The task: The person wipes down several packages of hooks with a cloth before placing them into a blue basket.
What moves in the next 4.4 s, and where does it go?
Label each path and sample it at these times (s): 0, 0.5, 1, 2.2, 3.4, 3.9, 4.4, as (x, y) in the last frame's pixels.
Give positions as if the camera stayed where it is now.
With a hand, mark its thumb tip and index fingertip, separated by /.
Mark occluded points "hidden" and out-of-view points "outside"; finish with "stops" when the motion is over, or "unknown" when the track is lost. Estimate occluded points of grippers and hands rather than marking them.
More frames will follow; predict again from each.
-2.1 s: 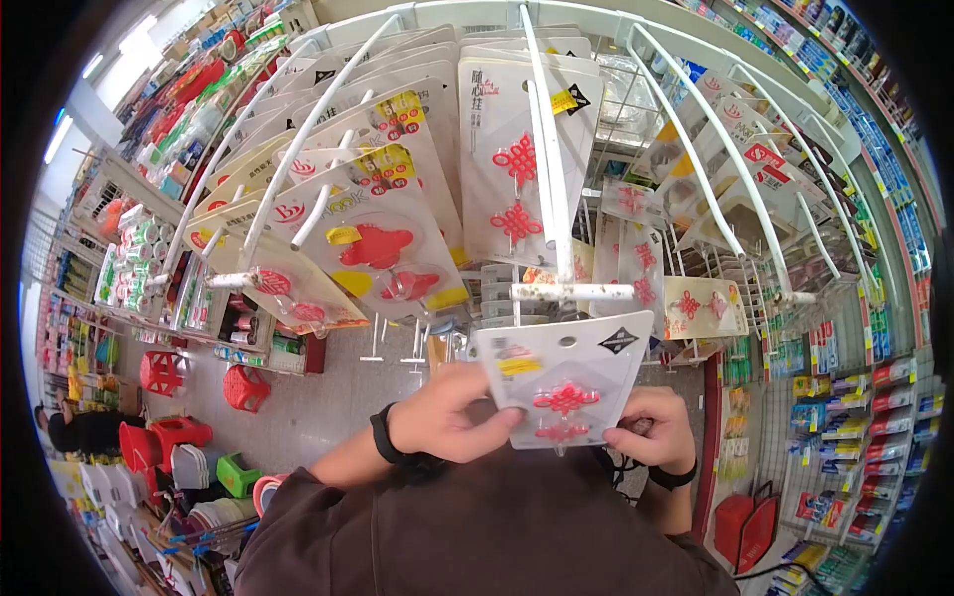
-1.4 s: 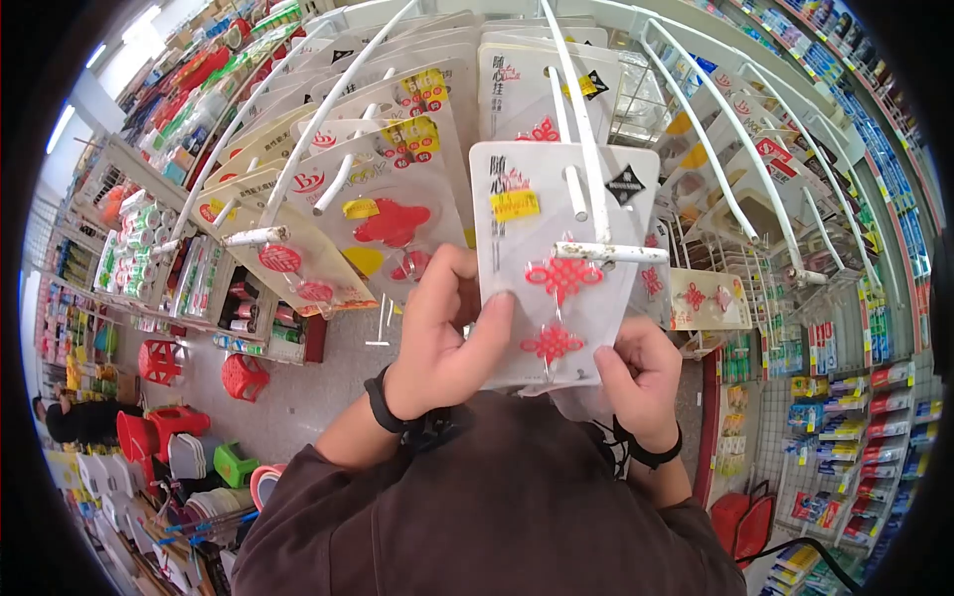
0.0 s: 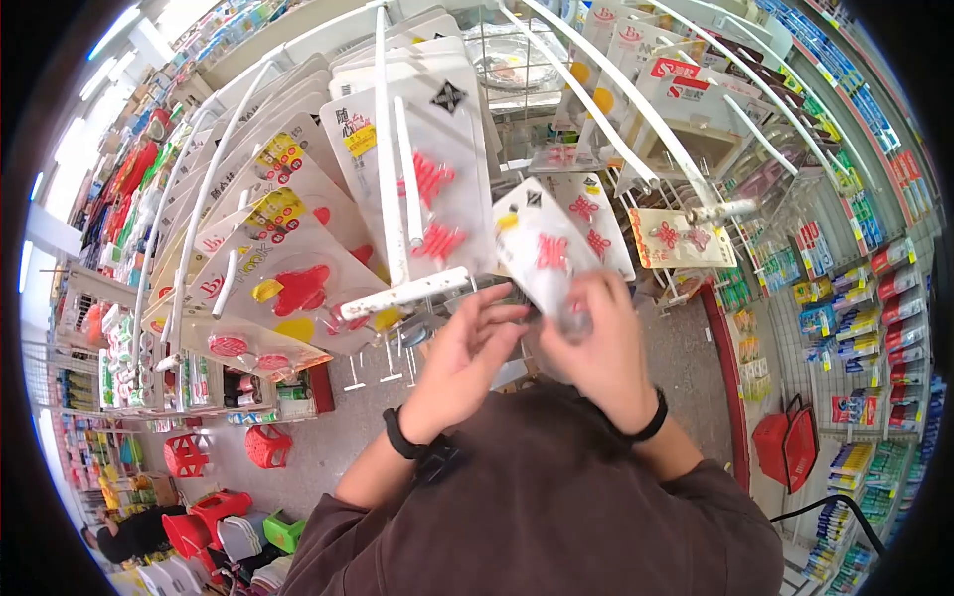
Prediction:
white pack of red knot hooks: (549, 253) (569, 282) (483, 346) (421, 195) stops
white pack of red knot hooks: (589, 221) (589, 221) (589, 221) (589, 221) (555, 278) (552, 334) (578, 353)
pinkish-grey cloth: (574, 320) (570, 378) (677, 417) (544, 359) (585, 362) (576, 404) (603, 405)
left hand: (509, 326)/(513, 299) (552, 312)/(546, 294) (459, 371)/(442, 310) (449, 332)/(347, 258) (499, 346)/(498, 315) (530, 360)/(535, 347) (531, 384)/(540, 350)
right hand: (556, 324)/(577, 300) (560, 358)/(586, 340) (805, 397)/(798, 383) (506, 270)/(518, 268) (611, 284)/(613, 286) (600, 355)/(601, 358) (615, 375)/(614, 364)

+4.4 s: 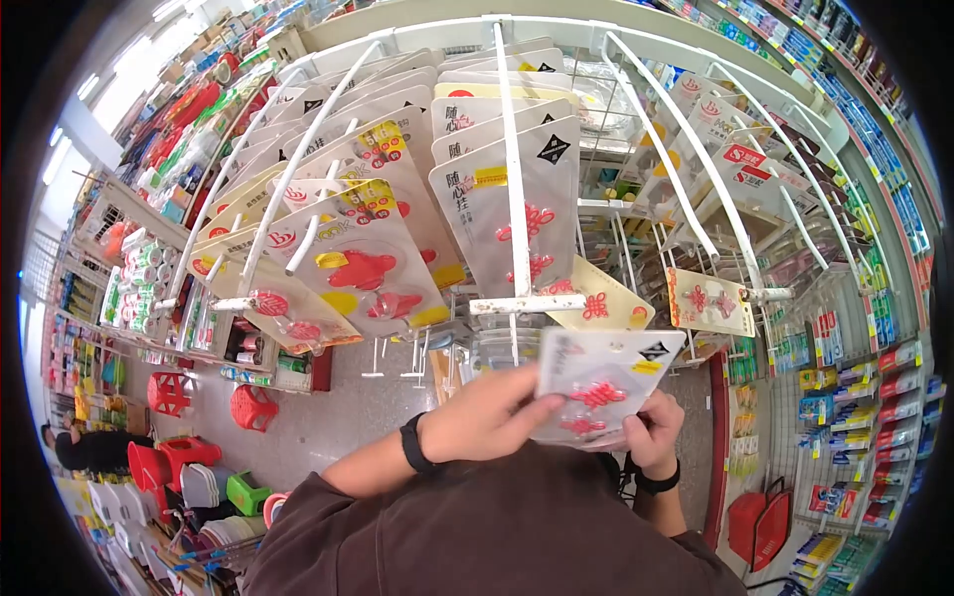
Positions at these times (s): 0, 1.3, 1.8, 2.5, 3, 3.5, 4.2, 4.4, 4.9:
white pack of red knot hooks: (599, 389) (506, 242) (488, 250) (441, 246) (486, 221) (497, 259) (510, 208) stops
pinkish-grey cloth: (608, 443) (572, 353) (579, 318) (711, 409) (756, 443) (722, 486) outside outside (634, 576)
left hand: (554, 408)/(568, 379) (483, 284)/(452, 242) (519, 318)/(438, 222) (497, 265)/(449, 231) (581, 289)/(515, 212) (577, 341)/(549, 275) outside outside outside
right hand: (625, 418)/(626, 407) (580, 263)/(600, 221) (534, 302)/(560, 204) (583, 307)/(592, 242) (860, 450)/(851, 419) (779, 452)/(775, 436) outside outside (694, 565)/(699, 553)

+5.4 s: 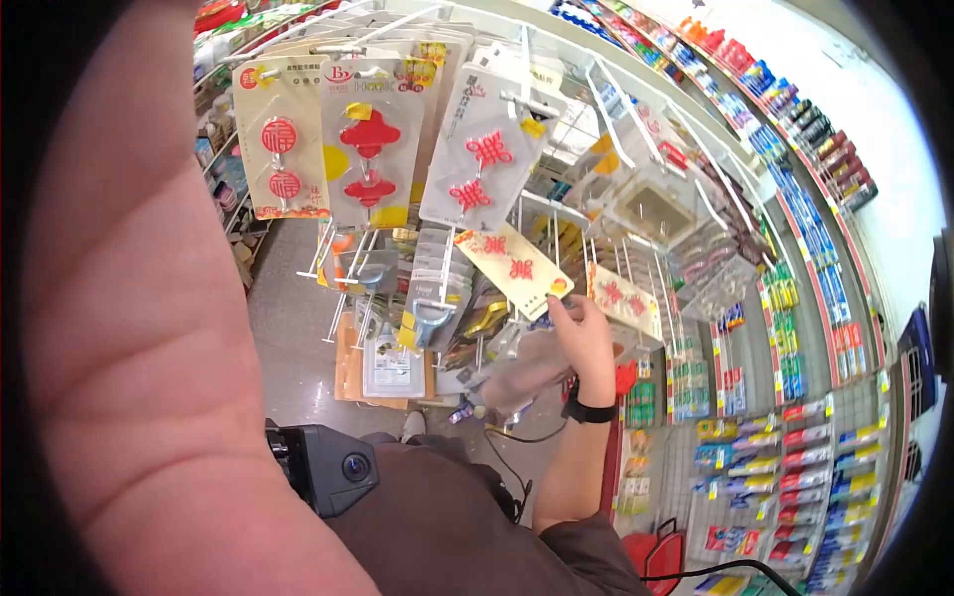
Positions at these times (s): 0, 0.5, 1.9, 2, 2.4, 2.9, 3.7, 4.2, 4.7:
yellow pack of red knot hooks: (514, 268) (509, 267) (495, 232) (494, 228) (481, 191) (506, 179) (515, 133) stops
yellow pack of red knot hooks: (626, 302) (626, 302) (626, 302) (626, 302) (626, 302) (626, 302) (527, 302) (492, 212) (494, 173)
pinkish-grey cloth: (525, 372) (530, 366) (557, 353) (558, 355) (606, 394) (606, 366) (565, 324) (531, 270) hidden
right hand: (552, 301)/(572, 301) (547, 301)/(552, 312) (613, 318)/(616, 309) (615, 320)/(618, 311) (670, 336)/(671, 341) (666, 324)/(654, 325) (583, 258)/(578, 263) (553, 170)/(547, 172) (572, 252)/(580, 255)

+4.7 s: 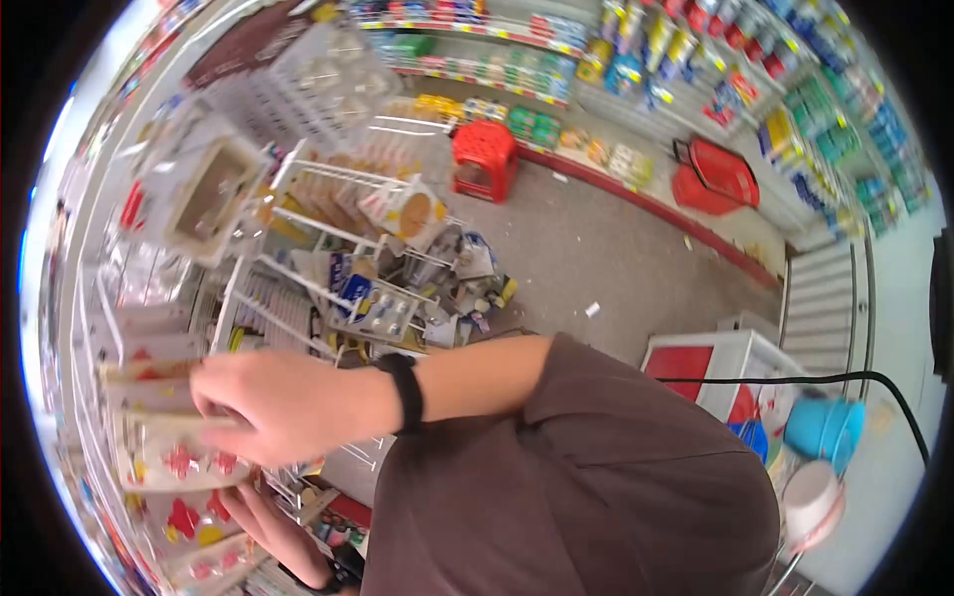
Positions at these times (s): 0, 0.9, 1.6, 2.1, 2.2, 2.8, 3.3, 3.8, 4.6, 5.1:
pinkish-grey cloth: hidden hidden outside outside outside outside outside (585, 518) (461, 337) (440, 292)
blue-topped pack of small hooks: (376, 305) (376, 305) (376, 305) (376, 305) (376, 305) (376, 305) (376, 305) (376, 305) (376, 305) (394, 314)
left hand: (237, 485)/(228, 464) (493, 438)/(496, 424) (615, 529)/(618, 513) (577, 516)/(576, 497) (558, 520)/(554, 501) (427, 582)/(422, 559) (404, 567)/(398, 548) (428, 502)/(423, 495) (388, 353)/(366, 342) (387, 327)/(383, 329)
right hand: (221, 432)/(225, 407) (587, 509)/(594, 491) unknown

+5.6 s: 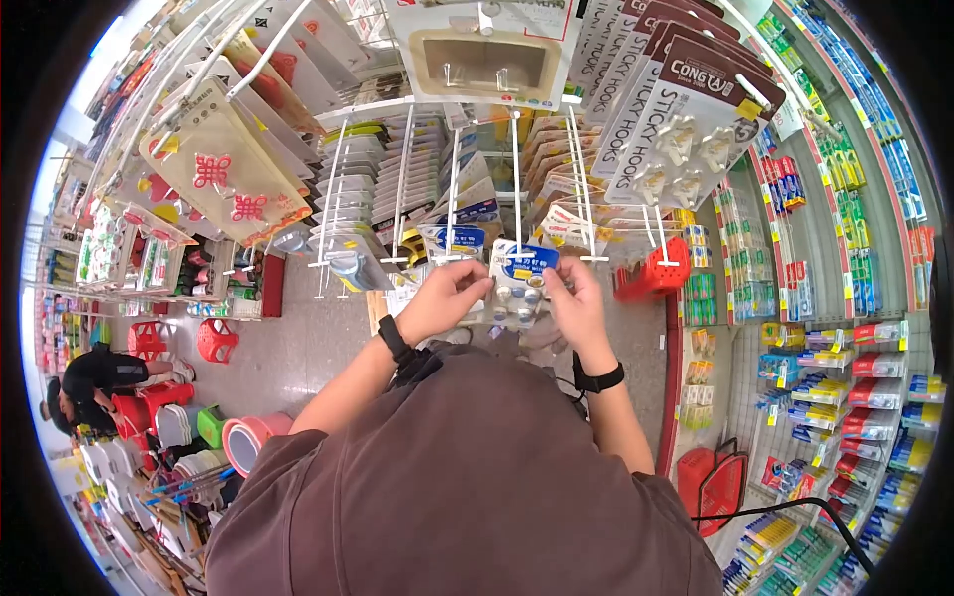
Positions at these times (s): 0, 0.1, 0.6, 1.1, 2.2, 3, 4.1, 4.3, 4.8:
pinkish-grey cloth: (543, 340) (545, 339) (501, 328) (482, 307) (507, 345) (547, 362) stops
blue-topped pack of small hooks: (520, 283) (517, 283) (453, 297) (431, 295) (466, 326) (509, 336) stops
blue-topped pack of small hooks: (455, 246) (455, 246) (455, 246) (459, 263) (476, 307) (519, 322) stops
left hand: (489, 286)/(486, 288) (487, 288)/(483, 290) (424, 298)/(420, 300) (398, 300)/(395, 296) (427, 301)/(422, 300) (452, 240)/(435, 217) (448, 231)/(443, 233) (444, 237)/(441, 241) (445, 231)/(440, 226)
right hand: (545, 273)/(548, 273) (540, 274)/(543, 273) (494, 262)/(490, 253) (474, 255)/(474, 249) (496, 302)/(496, 293) (549, 321)/(549, 315) (551, 320)/(552, 314) (551, 322)/(550, 315) (544, 322)/(544, 317)

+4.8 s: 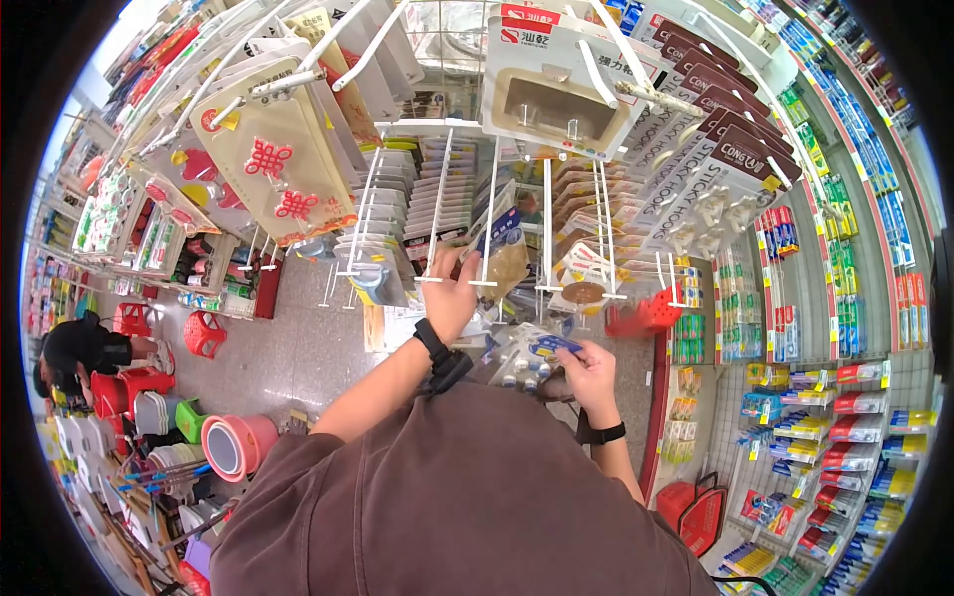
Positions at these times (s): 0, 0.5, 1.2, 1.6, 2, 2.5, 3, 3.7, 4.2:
blue-topped pack of small hooks: (538, 346) (540, 347) (521, 348) (513, 343) hidden hidden hidden hidden hidden
navy and tan hook pack: (502, 250) (501, 247) (501, 314) (509, 317) (513, 329) (529, 333) (528, 332) (515, 340) (523, 345)
white printed hook card: hidden hidden (491, 239) (491, 239) (491, 239) (489, 239) (496, 249) (497, 309) (511, 326)
left hand: (476, 256)/(471, 250) (479, 266)/(463, 260) (460, 306)/(460, 300) (466, 327)/(468, 322) (477, 338)/(482, 333) (465, 272)/(457, 253) (467, 266)/(465, 269) (451, 329)/(461, 323) (470, 328)/(477, 323)
right hand: (560, 351)/(559, 346) (559, 355)/(560, 348) (549, 355)/(545, 345) (525, 341)/(524, 331) (538, 353)/(537, 344) (550, 363)/(547, 354) (553, 364)/(550, 354) (538, 357)/(534, 347) (545, 364)/(539, 356)

